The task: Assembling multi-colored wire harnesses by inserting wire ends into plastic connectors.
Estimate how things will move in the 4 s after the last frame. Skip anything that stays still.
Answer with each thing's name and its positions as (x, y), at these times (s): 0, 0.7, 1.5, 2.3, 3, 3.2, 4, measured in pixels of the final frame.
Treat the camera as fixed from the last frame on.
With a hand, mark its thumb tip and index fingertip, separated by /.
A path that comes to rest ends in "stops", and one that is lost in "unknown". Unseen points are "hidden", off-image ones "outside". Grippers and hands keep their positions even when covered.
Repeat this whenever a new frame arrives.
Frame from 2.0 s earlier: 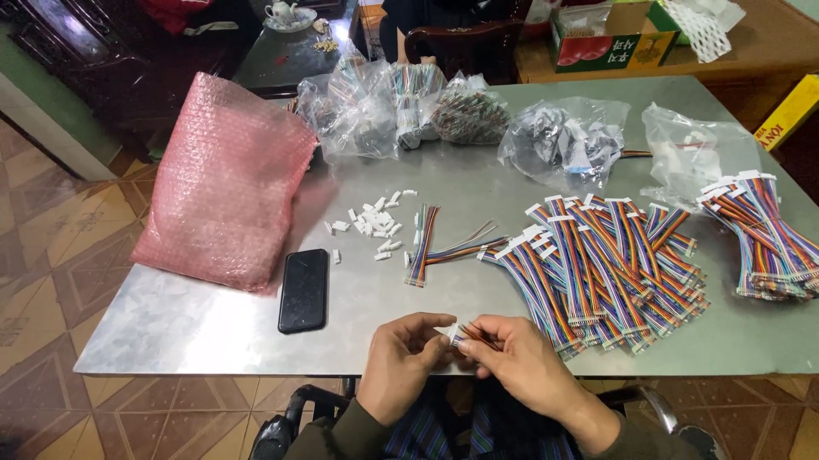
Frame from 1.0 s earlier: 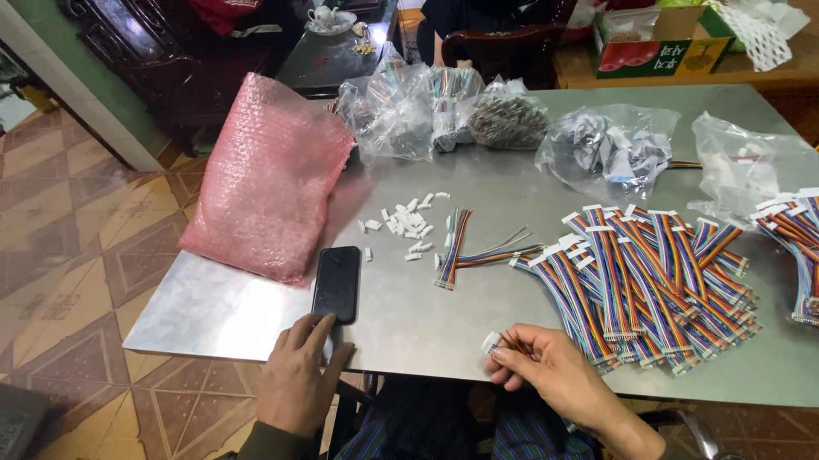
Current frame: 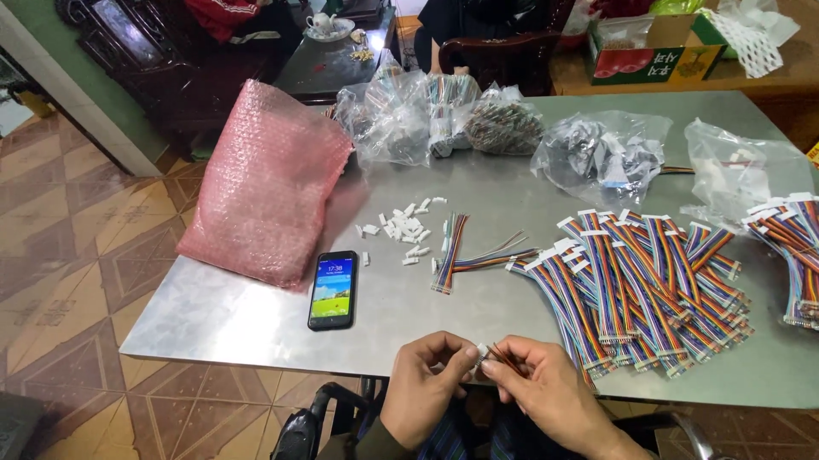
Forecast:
rainbow wire harness with white connector: (503, 359) (528, 356) (484, 330) (501, 386) (492, 413) (496, 413) (514, 412)
left hand: (477, 346)/(479, 361) (534, 418)/(520, 402) (494, 383)/(483, 400) (483, 389)/(456, 349) (485, 358)/(471, 366) stops
right hand: (484, 364)/(494, 382) (520, 312)/(514, 316) (479, 375)/(491, 387) (496, 349)/(508, 360) (477, 381)/(498, 394) (480, 379)/(495, 392) (483, 365)/(477, 371)

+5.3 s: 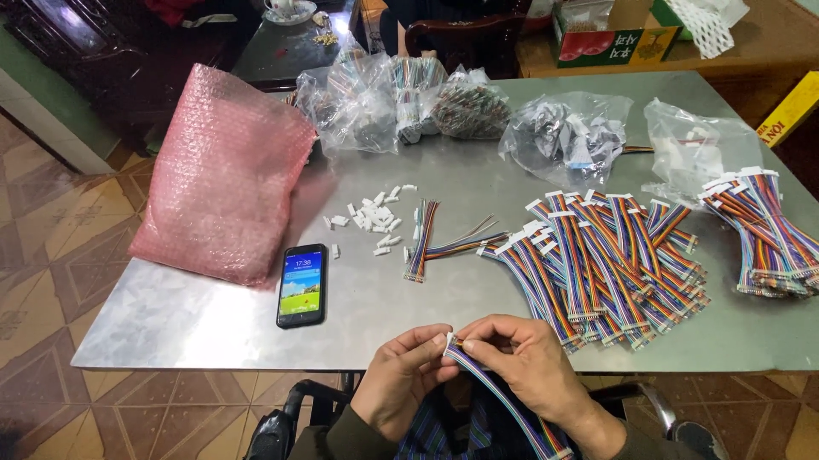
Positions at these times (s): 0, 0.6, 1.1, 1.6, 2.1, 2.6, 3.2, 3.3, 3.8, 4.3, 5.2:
rainbow wire harness with white connector: (507, 395) (506, 394) (496, 393) (503, 397) (483, 364) (481, 363) (468, 357) (466, 356) (464, 358) (488, 381) (491, 388)
left hand: (445, 338)/(451, 333) (446, 339)/(453, 331) (446, 336)/(452, 328) (457, 346)/(458, 331) (455, 342)/(455, 330) (454, 343)/(454, 333) (456, 344)/(455, 335) (456, 343)/(454, 336) (455, 335)/(453, 350) (441, 327)/(441, 343) (433, 323)/(437, 343)
right hand: (464, 343)/(458, 351) (465, 341)/(459, 346) (464, 340)/(462, 351) (471, 341)/(469, 357) (467, 341)/(470, 357) (463, 342)/(465, 360) (461, 345)/(464, 358) (458, 340)/(461, 355) (460, 342)/(462, 359) (454, 353)/(464, 365) (455, 357)/(475, 372)

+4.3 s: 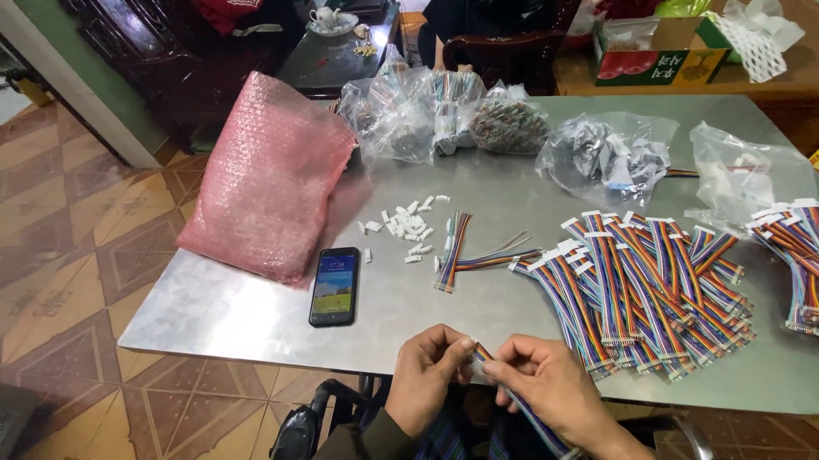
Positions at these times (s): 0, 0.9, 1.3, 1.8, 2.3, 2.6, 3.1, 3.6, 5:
rainbow wire harness with white connector: (517, 397) (521, 405) (526, 390) (530, 386) (523, 379) (523, 388) (524, 393) (583, 317) (583, 317)
rainbow wire harness: (453, 252) (453, 252) (453, 252) (458, 246) (470, 275) (484, 294) (481, 294) (475, 299) (500, 319)
left hand: (472, 338)/(471, 355) (464, 334)/(465, 354) (468, 299)/(459, 304) (423, 266)/(435, 274) (453, 317)/(464, 320) (478, 322)/(474, 340) (480, 325)/(480, 342) (472, 350)/(449, 334) (486, 362)/(462, 331)
right hand: (483, 365)/(492, 379) (484, 370)/(503, 387) (504, 362)/(525, 381) (506, 359)/(526, 378) (503, 360)/(517, 374) (493, 354)/(496, 357) (484, 352)/(493, 354) (507, 332)/(501, 322) (477, 357)/(470, 351)

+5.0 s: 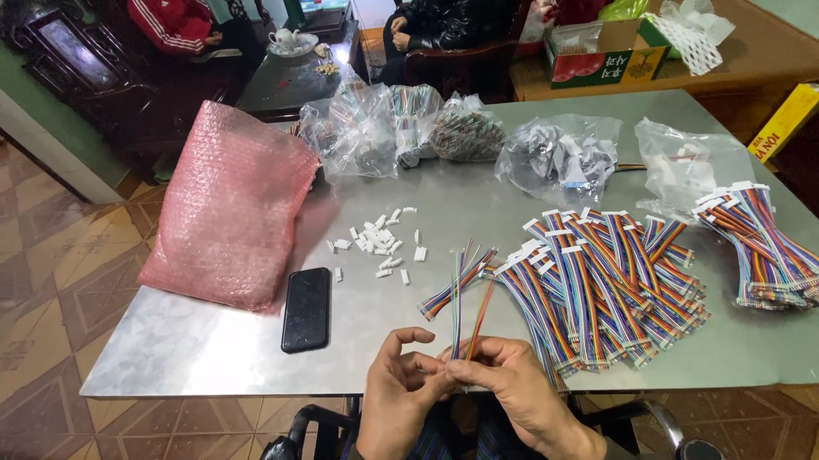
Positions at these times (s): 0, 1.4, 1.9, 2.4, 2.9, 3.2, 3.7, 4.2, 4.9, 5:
rainbow wire harness: (466, 326) (476, 394) (487, 407) (498, 389) (504, 384) (487, 354) (475, 360) (473, 366) stops
small white plastic connector: (404, 276) (404, 276) (404, 276) (404, 276) (404, 273) (448, 347) (436, 351) (441, 354) (452, 357) (453, 359)
left hand: (457, 369)/(432, 340) (456, 357)/(453, 363) (458, 354)/(449, 364) (462, 343)/(456, 345) (400, 279)/(396, 282) (447, 351)/(449, 349) (434, 348)/(443, 328) (439, 351)/(448, 339) (443, 359)/(451, 344) (446, 365)/(451, 346)
right hand: (447, 365)/(441, 360) (453, 371)/(474, 385) (454, 381)/(475, 387) (463, 347)/(468, 357) (463, 349)/(466, 357) (466, 347)/(463, 357) (459, 358)/(452, 365) (454, 365)/(456, 377) (463, 367)/(481, 387) (466, 372)/(477, 389)

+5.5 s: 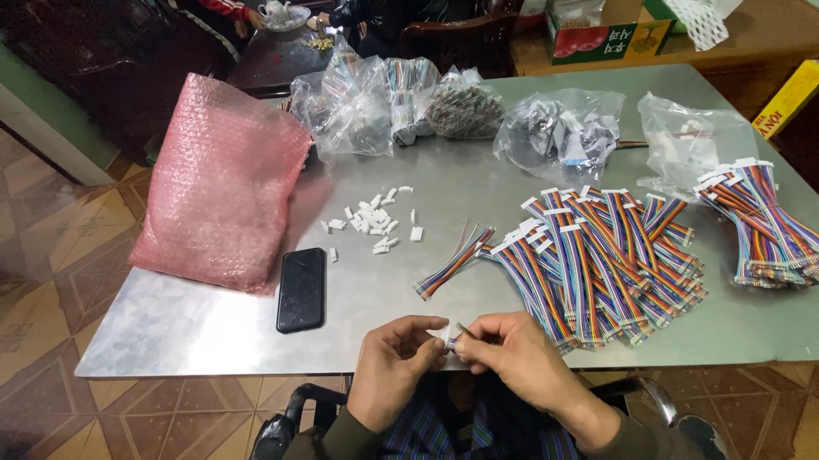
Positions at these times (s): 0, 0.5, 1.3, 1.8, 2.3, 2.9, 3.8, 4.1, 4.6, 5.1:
rainbow wire harness: (473, 348) (473, 345) (463, 336) (445, 305) (453, 308) (462, 351) (487, 404) (496, 406) (497, 371) (501, 386)
small white plastic connector: (447, 335) (444, 333) (447, 324) (422, 237) (435, 242) (452, 284) (462, 339) (460, 329) (449, 339) (440, 343)
left hand: (443, 341)/(449, 325) (445, 337)/(449, 325) (443, 325)/(448, 340) (456, 357)/(447, 364) (464, 367)/(451, 377) (470, 414)/(461, 413) (461, 342)/(456, 347) (460, 335)/(459, 347) (450, 334)/(449, 320) (436, 342)/(439, 332)
right hand: (454, 341)/(459, 359) (451, 341)/(454, 357) (450, 336)/(463, 353) (451, 351)/(451, 351) (451, 352)/(470, 358) (463, 310)/(462, 308) (454, 356)/(475, 364) (456, 354)/(475, 362) (462, 331)/(459, 341) (463, 333)/(457, 341)

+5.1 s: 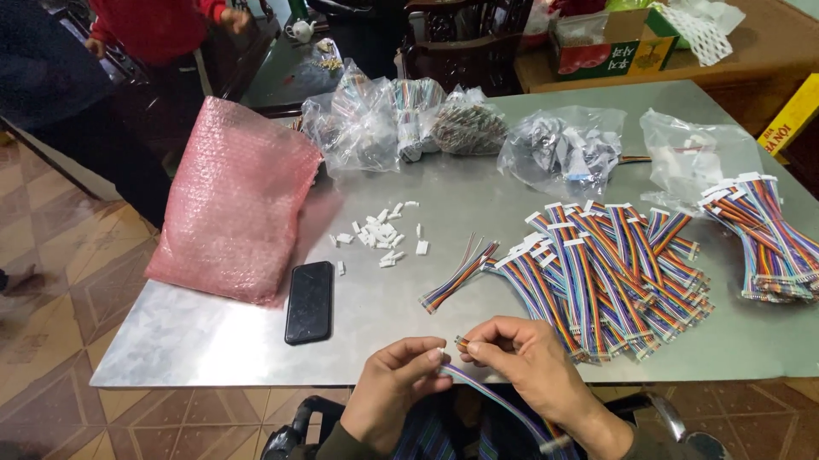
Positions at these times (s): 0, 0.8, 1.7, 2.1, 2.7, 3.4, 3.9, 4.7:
rainbow wire harness: (505, 400) (503, 404) (508, 404) (479, 368) (476, 368) (459, 358) (476, 376) (555, 330)
small white plastic connector: (444, 356) (450, 350) (454, 348) (453, 345) (453, 345) (435, 338) (423, 330) hidden
left hand: (441, 355)/(443, 345) (445, 345)/(451, 337) (455, 356)/(456, 341) (453, 351)/(452, 339) (452, 352)/(452, 339) (435, 338)/(440, 345) (422, 326)/(428, 340) (402, 306)/(419, 299)
right hand: (467, 346)/(461, 354) (464, 352)/(467, 366) (469, 350)/(475, 365) (467, 348)/(466, 361) (463, 350)/(468, 368) (450, 361)/(454, 374) (451, 358)/(449, 359) (522, 321)/(522, 300)

